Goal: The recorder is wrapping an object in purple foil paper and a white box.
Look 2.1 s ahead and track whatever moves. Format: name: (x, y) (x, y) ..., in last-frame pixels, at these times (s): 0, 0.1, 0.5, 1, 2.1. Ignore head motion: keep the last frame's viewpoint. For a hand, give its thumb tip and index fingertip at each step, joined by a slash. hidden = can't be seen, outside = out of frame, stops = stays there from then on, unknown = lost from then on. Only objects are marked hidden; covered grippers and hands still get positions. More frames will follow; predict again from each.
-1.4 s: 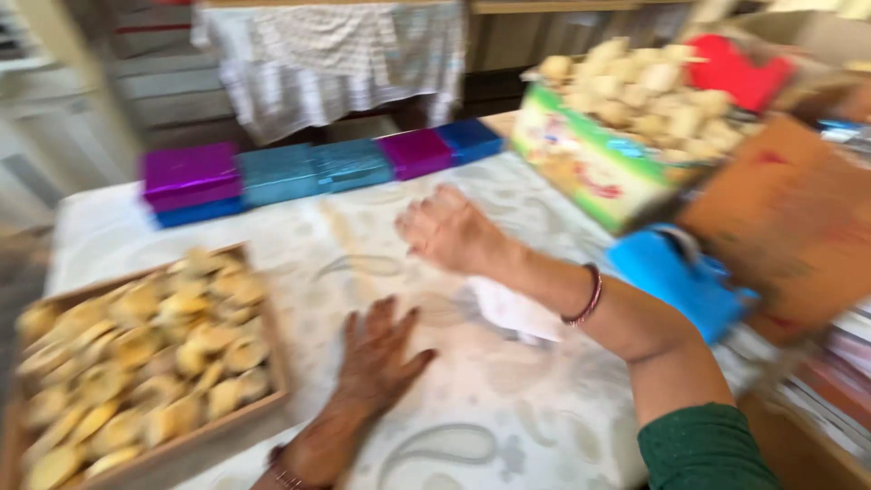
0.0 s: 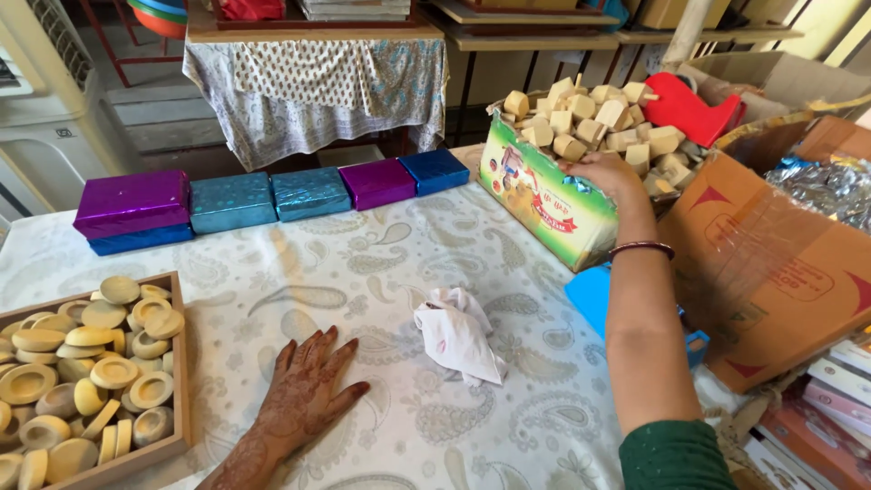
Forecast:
left hand: (363, 388)/(350, 342) (364, 387)/(351, 341) (367, 380)/(353, 338) (372, 386)/(357, 334) (364, 359)/(346, 322)
right hand: (560, 171)/(578, 172) (560, 167)/(583, 162) (578, 147)/(594, 148) (607, 124)/(629, 126) (586, 158)/(605, 133)

